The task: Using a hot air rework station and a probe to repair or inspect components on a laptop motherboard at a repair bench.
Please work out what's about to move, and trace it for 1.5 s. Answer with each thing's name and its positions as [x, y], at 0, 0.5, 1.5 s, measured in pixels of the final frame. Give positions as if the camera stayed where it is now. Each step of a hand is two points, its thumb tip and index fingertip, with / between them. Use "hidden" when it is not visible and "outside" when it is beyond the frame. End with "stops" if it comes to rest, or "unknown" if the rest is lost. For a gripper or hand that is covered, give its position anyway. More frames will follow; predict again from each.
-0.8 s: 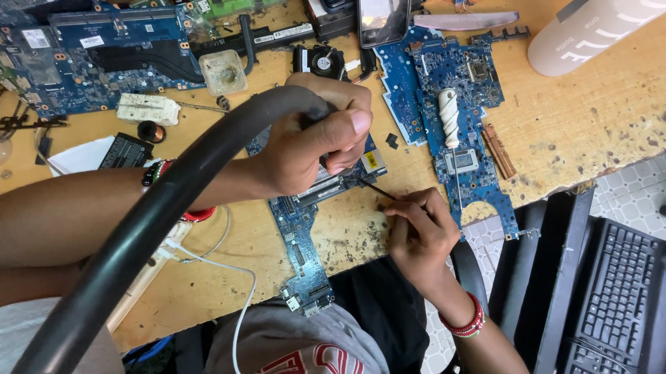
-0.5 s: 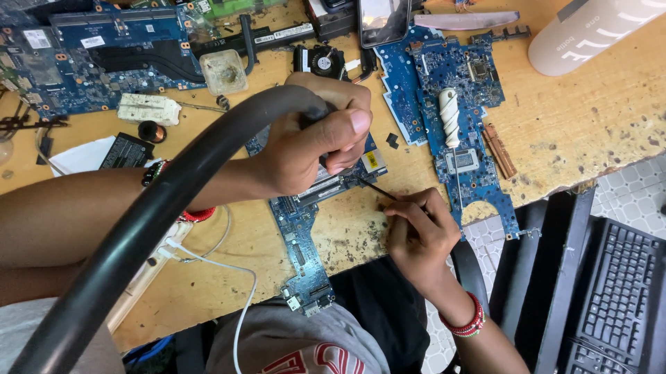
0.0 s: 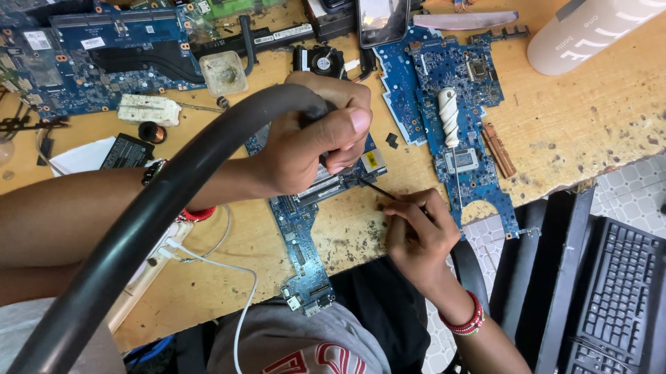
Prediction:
right hand: [407, 208]/[387, 210] [411, 207]/[394, 210] [395, 206]/[399, 203]

